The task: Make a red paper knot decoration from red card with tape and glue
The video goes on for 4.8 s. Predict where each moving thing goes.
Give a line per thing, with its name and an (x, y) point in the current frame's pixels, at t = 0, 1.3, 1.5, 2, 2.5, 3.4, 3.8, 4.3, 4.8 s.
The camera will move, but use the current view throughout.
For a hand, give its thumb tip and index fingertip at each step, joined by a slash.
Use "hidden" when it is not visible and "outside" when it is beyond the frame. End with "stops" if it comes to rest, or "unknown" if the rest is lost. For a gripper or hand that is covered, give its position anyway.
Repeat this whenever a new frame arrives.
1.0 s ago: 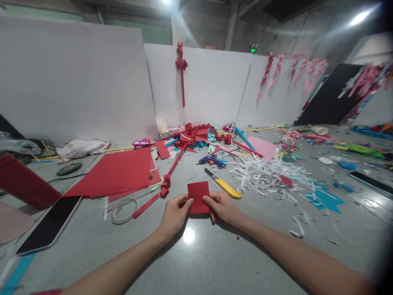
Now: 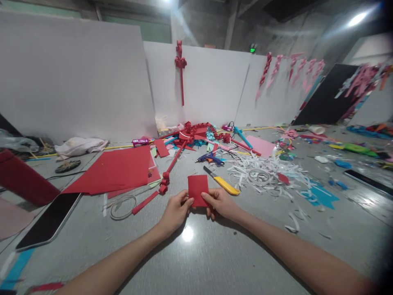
folded red card: (198, 190) (203, 195) (204, 193) (204, 212) (194, 201) (199, 211) (192, 200) stops
yellow utility knife: (223, 182) (223, 182) (223, 182) (223, 182) (223, 182) (217, 179) (214, 182) (224, 212) (219, 209)
left hand: (195, 197)/(196, 199) (196, 199)/(201, 195) (191, 193)/(194, 187) (197, 197)/(201, 199) (184, 191)/(187, 184) (204, 224)/(203, 199) (194, 200)/(195, 193) (192, 200)/(196, 197) (199, 210)/(203, 199)
right hand: (202, 195)/(200, 205) (211, 184)/(209, 191) (213, 182)/(211, 189) (206, 192)/(214, 203) (201, 197)/(208, 209) (218, 181)/(221, 178) (217, 185)/(217, 184) (233, 216)/(234, 212) (222, 216)/(211, 206)

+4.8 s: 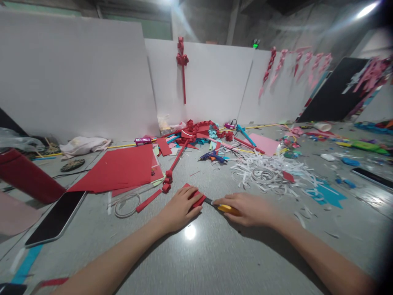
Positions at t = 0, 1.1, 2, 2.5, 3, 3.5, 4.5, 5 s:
yellow utility knife: (223, 207) (216, 202) (217, 214) (211, 211) (208, 209) (214, 218) (207, 205) (207, 206)
left hand: (202, 208)/(207, 198) (200, 207)/(208, 199) (196, 203)/(193, 187) (196, 203)/(193, 187) (196, 203)/(194, 188) (197, 205)/(197, 190) (196, 205)/(198, 191) unknown
right hand: (226, 214)/(215, 205) (224, 206)/(210, 201) (221, 218)/(211, 211) (215, 215)/(205, 208) (208, 211)/(202, 206) (218, 224)/(212, 215) (210, 208)/(204, 200) (209, 207)/(203, 198)

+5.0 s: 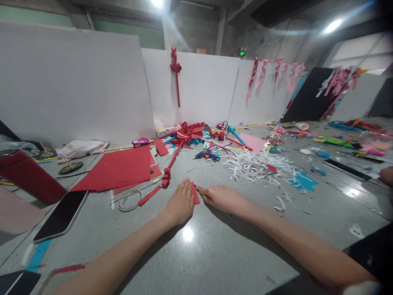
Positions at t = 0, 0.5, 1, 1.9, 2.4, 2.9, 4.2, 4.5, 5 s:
folded red card: (195, 195) (194, 194) (195, 194) (195, 195) (195, 195) (195, 197) (195, 200) (195, 199) (192, 187)
yellow utility knife: (203, 194) (202, 194) (203, 187) (224, 181) stops
right hand: (205, 197)/(200, 190) (204, 196)/(199, 191) (206, 191)/(202, 184) (196, 185)/(191, 179) (194, 182)/(191, 183) (194, 181)/(193, 185) (195, 182)/(196, 187) (194, 181)/(195, 187) (198, 174)/(198, 177)

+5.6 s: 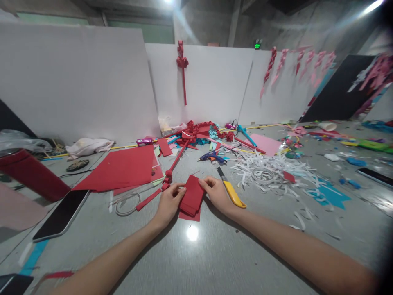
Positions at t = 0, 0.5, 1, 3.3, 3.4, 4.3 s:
thin white tape roll: (128, 203) (128, 203) (128, 203) (119, 208) (119, 209) (159, 191)
left hand: (187, 188)/(187, 187) (186, 187)/(188, 187) (186, 188)/(188, 187) (185, 192)/(185, 194) (185, 192)/(185, 196) unknown

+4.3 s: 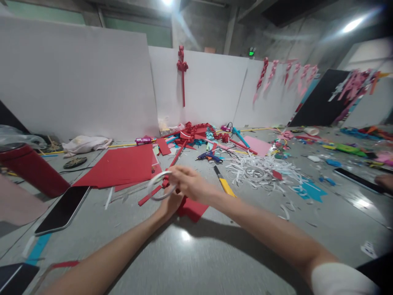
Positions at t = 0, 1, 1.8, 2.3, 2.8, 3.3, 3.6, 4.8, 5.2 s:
folded red card: hidden (190, 197) (193, 197) (190, 198) (189, 198) (188, 198) (189, 198) (187, 191) (184, 181)
thin white tape roll: (161, 185) (200, 178) (195, 180) (193, 180) (196, 181) (195, 186) (197, 185) (202, 176) (199, 174)
right hand: (171, 172)/(169, 176) (208, 173)/(203, 169) (204, 175)/(199, 171) (193, 190)/(191, 190) (193, 190)/(192, 190) (193, 190)/(190, 186) (194, 188)/(191, 185) (198, 180)/(195, 182) (193, 183)/(193, 186)

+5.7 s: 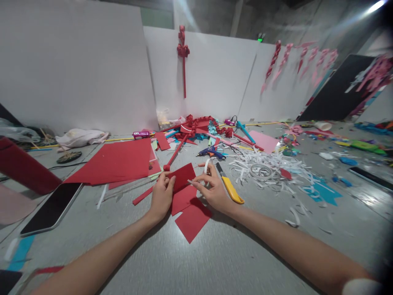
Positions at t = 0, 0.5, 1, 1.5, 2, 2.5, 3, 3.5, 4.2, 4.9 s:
folded red card: (182, 177) (187, 188) (189, 189) (189, 190) (189, 190) (189, 190) (189, 190) (190, 191) (191, 191) (190, 180)
thin white tape roll: (207, 168) (214, 171) (216, 171) (218, 171) (218, 172) stops
left hand: (176, 177)/(177, 178) (184, 183)/(186, 183) (186, 185)/(190, 184) (186, 186)/(190, 184) (186, 186)/(190, 185) (186, 187)/(190, 184) (186, 187)/(190, 185) (186, 188)/(191, 185) (190, 192)/(193, 188) (184, 186)/(185, 186)

